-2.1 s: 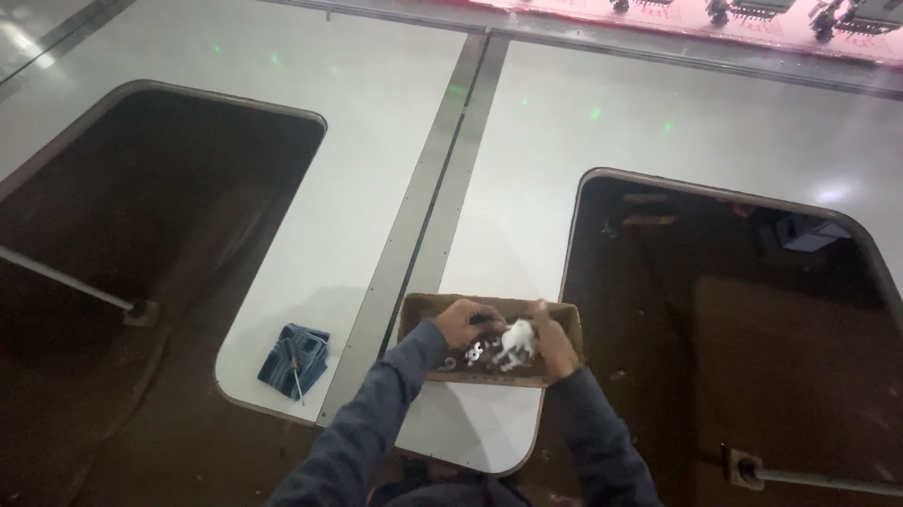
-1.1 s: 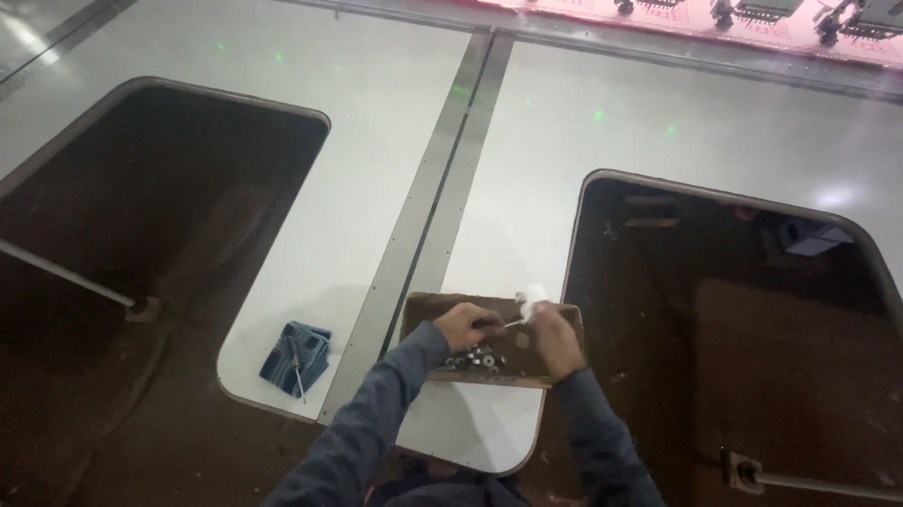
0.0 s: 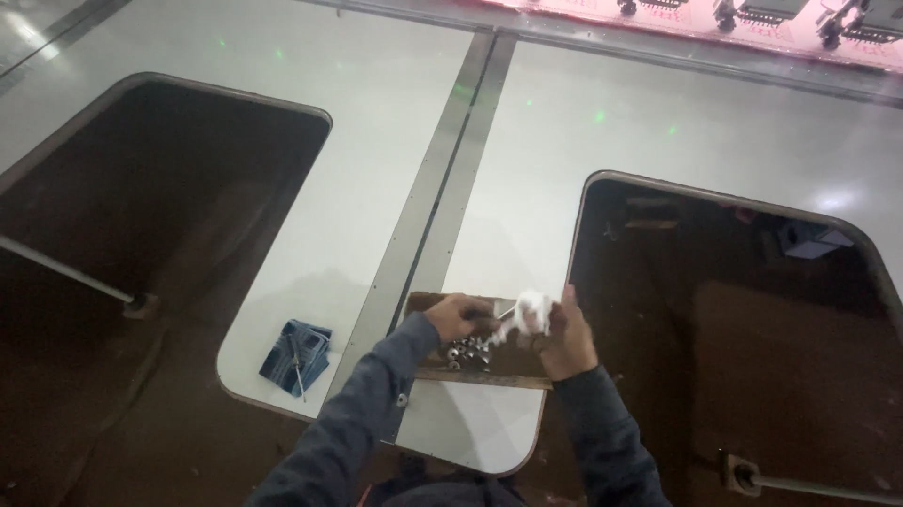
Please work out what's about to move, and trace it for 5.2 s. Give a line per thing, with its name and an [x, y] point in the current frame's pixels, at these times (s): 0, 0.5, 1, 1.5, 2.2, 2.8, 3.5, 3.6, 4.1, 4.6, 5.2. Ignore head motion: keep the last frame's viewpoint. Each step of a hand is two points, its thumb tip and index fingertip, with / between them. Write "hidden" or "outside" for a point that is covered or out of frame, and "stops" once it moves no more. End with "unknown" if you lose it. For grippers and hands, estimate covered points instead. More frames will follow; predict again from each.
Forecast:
bundle of white thread: [532, 311] [513, 344] [514, 313] [530, 299] [533, 296] [526, 332] [528, 324] [530, 321] [526, 314] [515, 312] [515, 328]
left hand: [496, 321]/[499, 320] [494, 326]/[500, 320] [499, 325]/[505, 323] [495, 331]/[506, 326] [501, 327]/[503, 330] [503, 329]/[509, 331] [483, 339]/[518, 322] [496, 332]/[516, 322] [505, 334]/[519, 325] [506, 326]/[513, 323] [494, 341]/[511, 316]
right hand: [557, 279]/[531, 297] [512, 304]/[513, 336] [507, 317]/[515, 328] [530, 290]/[523, 308] [540, 297]/[533, 293] [527, 295]/[522, 323] [533, 284]/[527, 318] [542, 278]/[531, 317] [544, 276]/[524, 302] [506, 310]/[514, 337] [513, 298]/[521, 338]

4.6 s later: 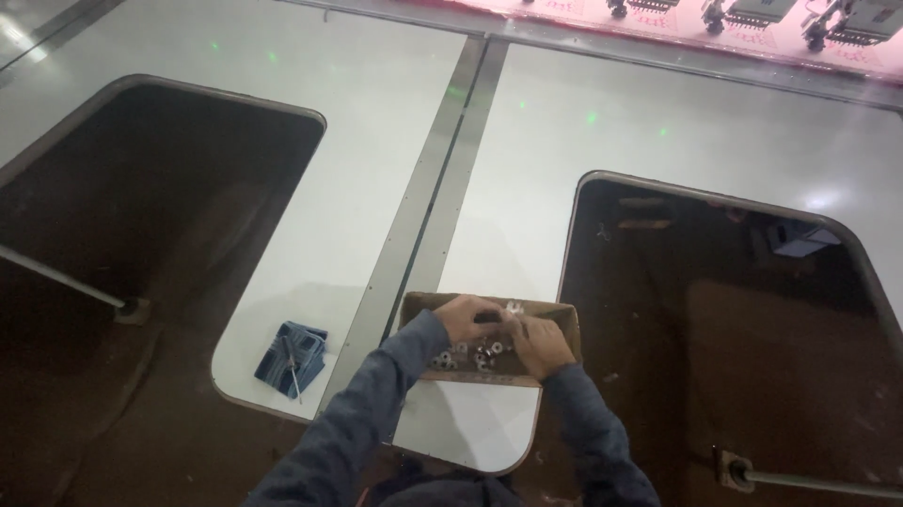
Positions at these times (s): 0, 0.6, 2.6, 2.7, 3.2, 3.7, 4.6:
bundle of white thread: [514, 311] [514, 327] [522, 299] [510, 315] [538, 296] [529, 325] [536, 298]
left hand: [505, 325]/[512, 322] [492, 339]/[510, 315] [506, 328]/[508, 328] stops
right hand: [505, 309]/[513, 336] [512, 297]/[520, 336] [519, 309]/[512, 318] [515, 313]/[513, 338] [543, 291]/[521, 310] [541, 292]/[522, 307] [544, 293]/[530, 302]

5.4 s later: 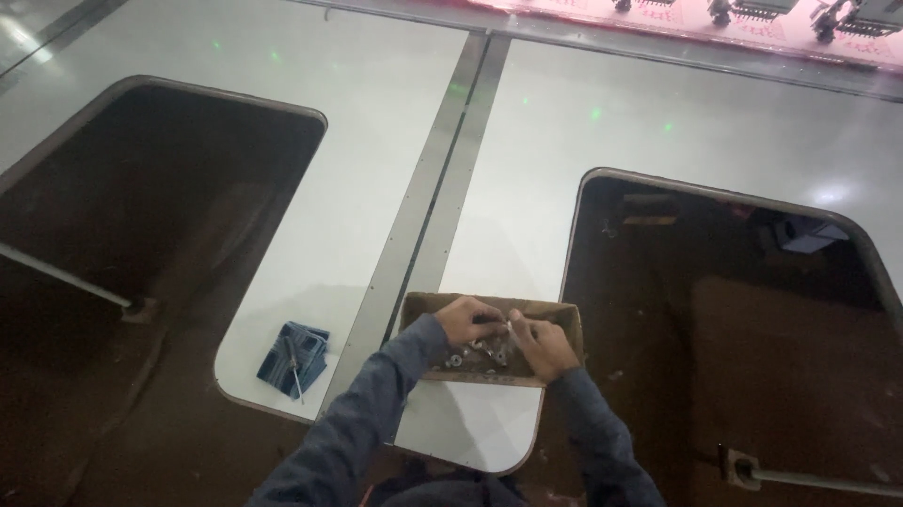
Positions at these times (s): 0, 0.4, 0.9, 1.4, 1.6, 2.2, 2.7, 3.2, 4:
bundle of white thread: [509, 327] [530, 299] [522, 337] [514, 333] [527, 333] [520, 338] [512, 331] [529, 301] [507, 328]
right hand: [514, 310]/[510, 336] [545, 288]/[524, 287] [520, 299]/[524, 326] [517, 310]/[513, 336] [541, 297]/[525, 308] [522, 299]/[521, 336] [519, 316]/[515, 332] [513, 294]/[512, 307] [514, 317]/[511, 332]

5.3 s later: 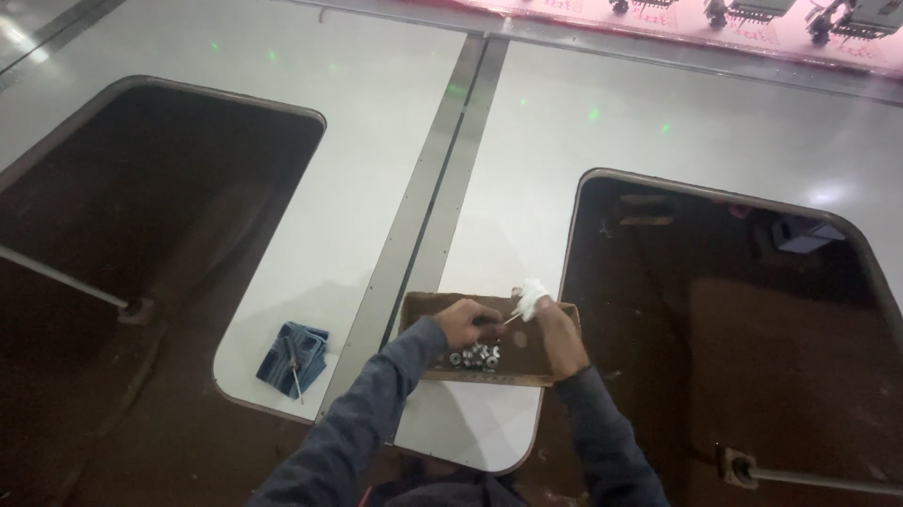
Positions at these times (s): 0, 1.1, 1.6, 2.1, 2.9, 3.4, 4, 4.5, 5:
bundle of white thread: [532, 296] [518, 348] [508, 333] [529, 302] [519, 306] [520, 322] [512, 353] [512, 308] [527, 323]
right hand: [537, 296]/[520, 305] [511, 305]/[507, 330] [517, 318]/[513, 346] [552, 341]/[548, 330] [519, 305]/[520, 309] [526, 293]/[512, 307] [510, 315]/[508, 347] [503, 311]/[508, 309] [534, 292]/[523, 306]

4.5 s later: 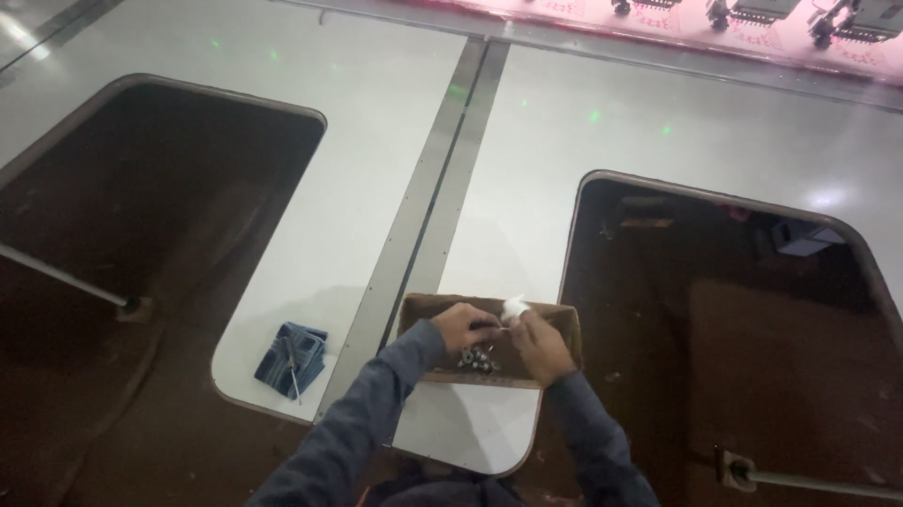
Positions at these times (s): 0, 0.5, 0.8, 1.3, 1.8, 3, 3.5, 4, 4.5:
bundle of white thread: [514, 310] [528, 325] [525, 307] [532, 295] [509, 346] [524, 304] [515, 317] [516, 321] [524, 313]
left hand: [495, 334]/[503, 329] [493, 333]/[505, 323] [488, 345]/[508, 331] [496, 338]/[506, 327] [499, 331]/[505, 330] [500, 332]/[510, 324] [500, 326]/[502, 313] [475, 322]/[494, 309] [500, 326]/[511, 322]
right hand: [504, 312]/[509, 311] [536, 294]/[524, 308] [556, 290]/[518, 296] [536, 284]/[524, 292] [504, 318]/[510, 353] [526, 295]/[514, 303] [520, 342]/[514, 317] [501, 326]/[518, 313] [511, 314]/[519, 309]

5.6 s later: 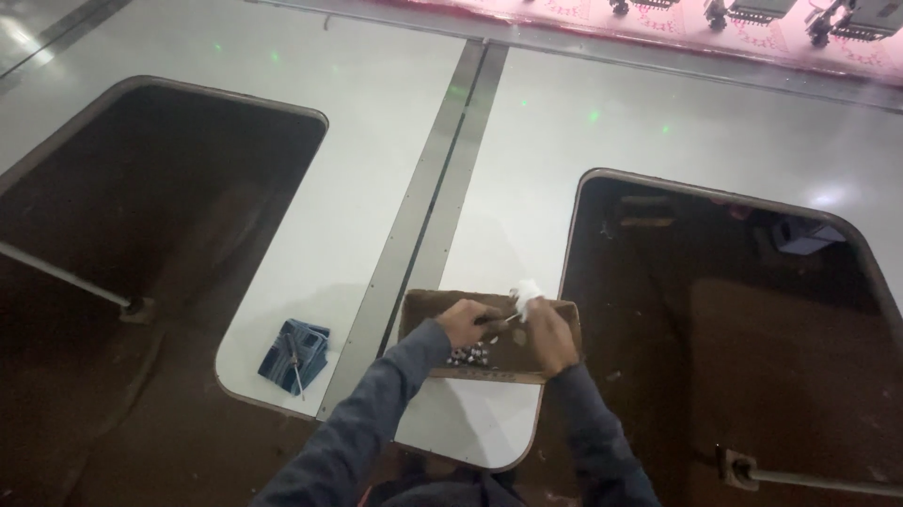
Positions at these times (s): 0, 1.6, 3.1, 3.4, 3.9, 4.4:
bundle of white thread: [526, 296] [508, 313] [523, 299] [504, 321] [513, 307] [512, 349]
right hand: [516, 293]/[520, 300] [508, 314]/[509, 332] [522, 296]/[511, 299] [505, 313]/[504, 337] [520, 301]/[513, 304] [515, 312]/[520, 355]

